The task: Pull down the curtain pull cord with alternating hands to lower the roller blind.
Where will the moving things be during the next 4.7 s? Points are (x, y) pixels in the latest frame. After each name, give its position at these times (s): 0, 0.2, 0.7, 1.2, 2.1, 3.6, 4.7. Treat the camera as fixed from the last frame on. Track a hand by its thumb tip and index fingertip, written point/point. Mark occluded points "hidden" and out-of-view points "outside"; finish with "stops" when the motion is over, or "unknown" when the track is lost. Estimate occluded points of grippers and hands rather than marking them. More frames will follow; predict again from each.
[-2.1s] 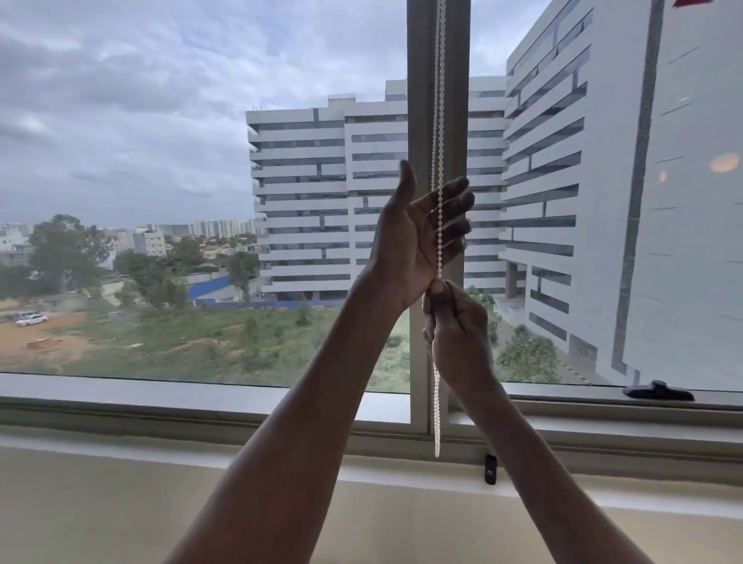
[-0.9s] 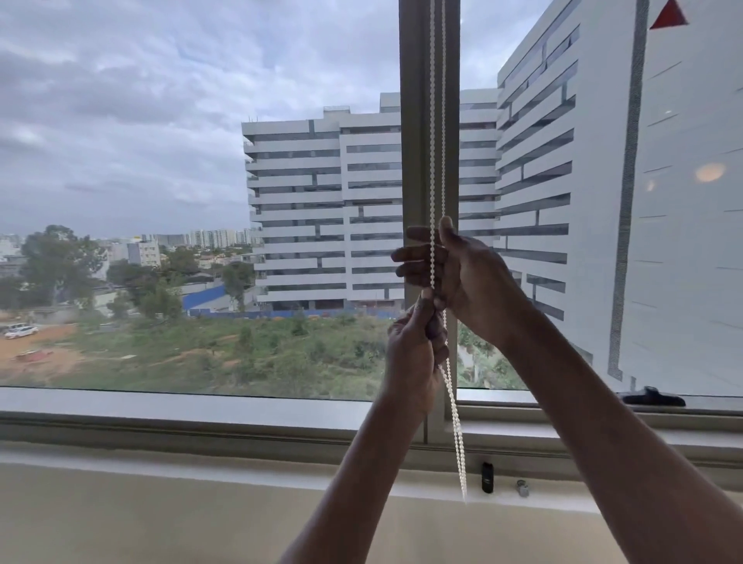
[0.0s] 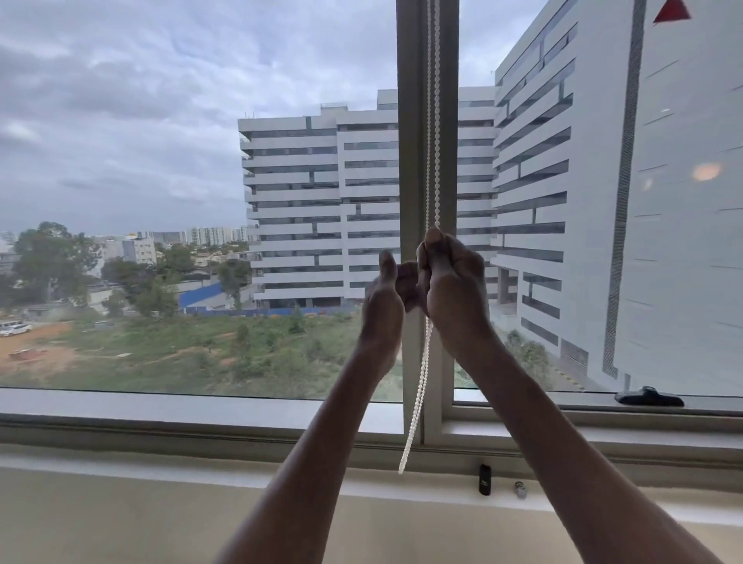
white beaded pull cord: (437, 233) (428, 240) (425, 242) (432, 239) (436, 236) (414, 235) (446, 242)
left hand: (388, 255)/(433, 272) (395, 182)/(449, 204) (412, 190)/(432, 201) (426, 240)/(444, 266) (413, 251)/(440, 288) (410, 239)/(424, 260) (404, 236)/(447, 245)
right hand: (432, 230)/(421, 267) (422, 279)/(414, 313) (424, 300)/(421, 321) (448, 210)/(421, 219) (437, 176)/(426, 196) (433, 292)/(414, 316) (449, 223)/(429, 240)

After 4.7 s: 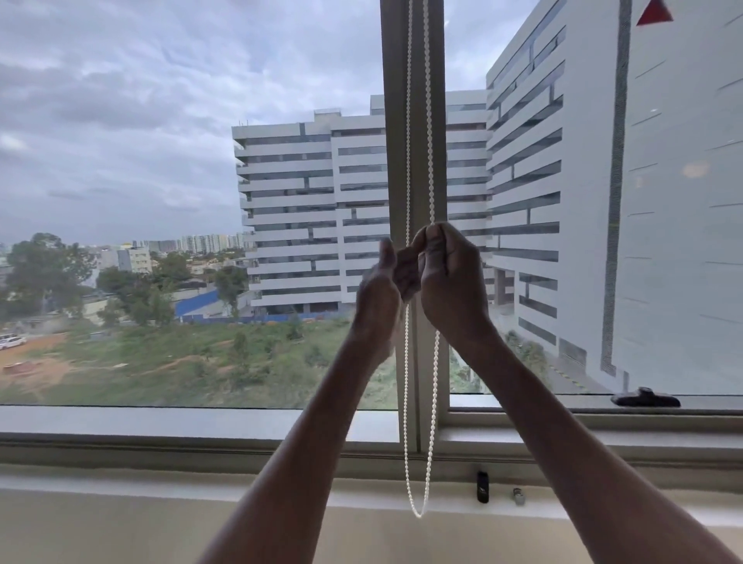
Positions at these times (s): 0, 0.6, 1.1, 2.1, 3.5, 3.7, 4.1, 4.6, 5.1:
white beaded pull cord: (432, 250) (423, 244) (426, 246) (438, 236) (426, 247) (425, 255) (405, 268) (395, 283) (410, 306)
left hand: (390, 244)/(434, 252) (421, 186)/(437, 185) (426, 244)/(441, 258) (388, 240)/(431, 255) (420, 193)/(439, 189) (414, 234)/(439, 234) (393, 332)/(421, 340) (388, 419)/(414, 425) (387, 461)/(406, 460)
right hand: (434, 230)/(415, 248) (430, 273)/(424, 301) (448, 272)/(430, 284) (439, 194)/(423, 213) (421, 230)/(415, 259) (419, 267)/(411, 300) (402, 356)/(396, 374) (395, 447)/(389, 458) (437, 487)/(425, 479)

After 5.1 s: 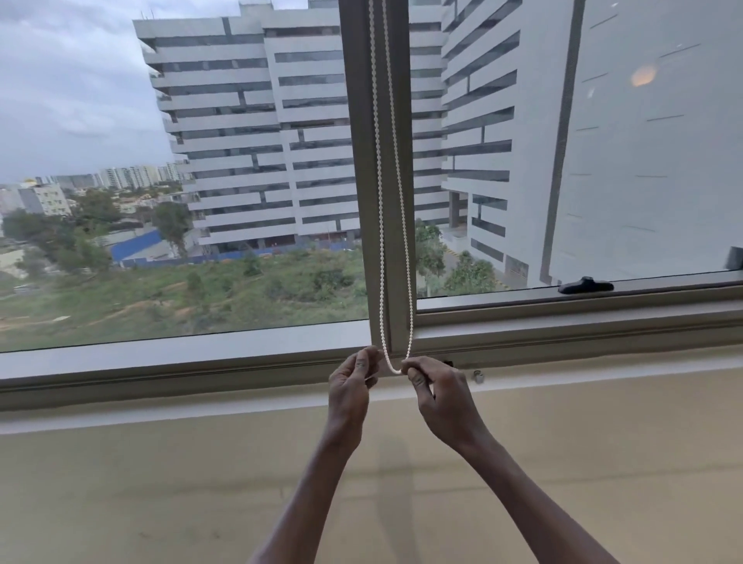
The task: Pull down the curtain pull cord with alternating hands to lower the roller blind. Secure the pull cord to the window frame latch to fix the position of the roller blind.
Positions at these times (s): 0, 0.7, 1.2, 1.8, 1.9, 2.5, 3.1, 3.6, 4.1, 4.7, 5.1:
white beaded pull cord: (381, 198) (444, 240) (444, 240) (439, 260) (440, 261) (446, 256) (433, 256) (438, 254) (437, 252) (430, 249) (428, 242)
small metal binder clip: (478, 377) (478, 377) (478, 377) (480, 376) (480, 374) (461, 352) (433, 348) (414, 355) (411, 363) stops
left hand: (365, 354)/(383, 351) (412, 370)/(406, 364) (426, 368)/(399, 356) (420, 361)/(394, 348) (419, 359)/(397, 347) (409, 351)/(403, 345) (397, 365)/(394, 359) (393, 367)/(395, 357) (402, 371)/(402, 367) (414, 371)/(409, 362) (418, 370)/(415, 361)
right hand: (414, 368)/(402, 364) (491, 374)/(484, 370) (498, 376)/(493, 364) (486, 378)/(476, 371) (485, 377)/(478, 373) (458, 359)/(457, 343) (428, 358)/(431, 344) (418, 364)/(414, 347) (417, 365)/(405, 352) (417, 370)/(407, 351) (428, 362)/(424, 354)

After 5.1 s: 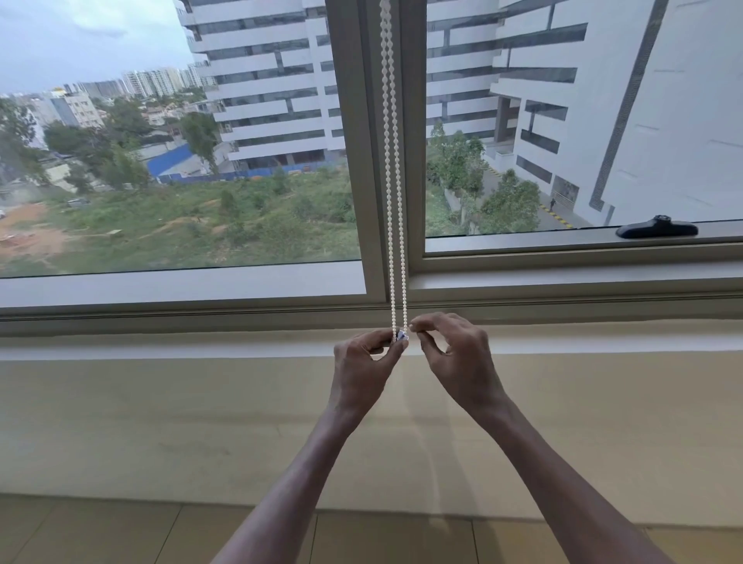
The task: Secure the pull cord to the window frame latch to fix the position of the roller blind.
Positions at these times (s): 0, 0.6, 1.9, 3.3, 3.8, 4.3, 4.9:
white beaded pull cord: (398, 174) (398, 180) (396, 187) (317, 175) (325, 166) (339, 160) (326, 166)
small metal binder clip: (402, 335) (414, 335) (405, 306) (390, 296) (392, 302) (395, 306) (394, 326)
small black stick with silver tip: (458, 326) (458, 326) (457, 327) (421, 307) (423, 311) (424, 316) (409, 338)
left hand: (407, 340)/(405, 330) (423, 338)/(423, 332) (413, 306)/(411, 302) (396, 284)/(397, 287) (402, 289)/(400, 298) (402, 292)/(399, 298) (399, 315)/(394, 316)
right hand: (421, 333)/(415, 323) (415, 343)/(411, 332) (452, 332)/(454, 325) (410, 316)/(419, 298) (413, 323)/(419, 301) (412, 323)/(419, 307) (400, 351)/(408, 336)

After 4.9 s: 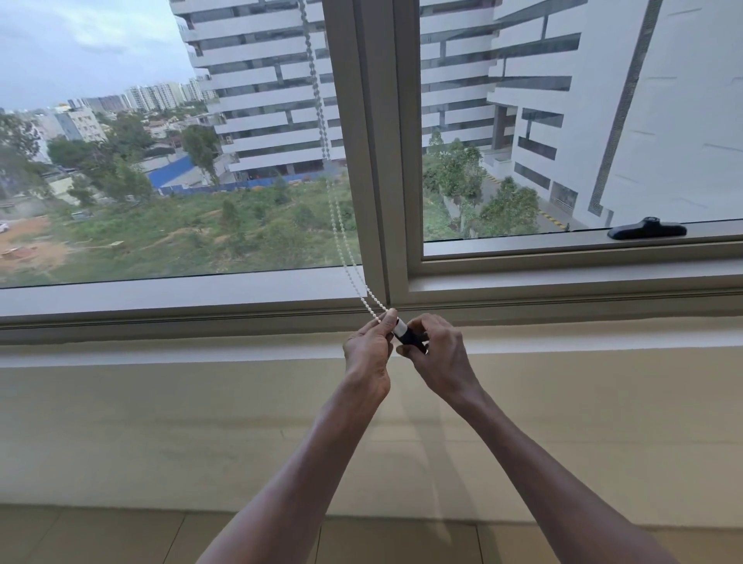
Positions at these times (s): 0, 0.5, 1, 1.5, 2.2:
white beaded pull cord: (329, 174) (374, 173) (379, 158) (373, 152) (375, 135)
small metal binder clip: (395, 324) (392, 320) (392, 309) stops
small black stick with silver tip: (410, 337) (404, 336) (397, 326) (394, 324) (391, 333)
left hand: (399, 314)/(394, 316) (398, 335)/(391, 316) (391, 320)/(390, 304) (385, 320)/(386, 304) (372, 311)/(360, 294)
right hand: (401, 349)/(408, 335) (394, 341)/(393, 335) (400, 333)/(391, 328) (401, 331)/(389, 328) (428, 338)/(414, 314)

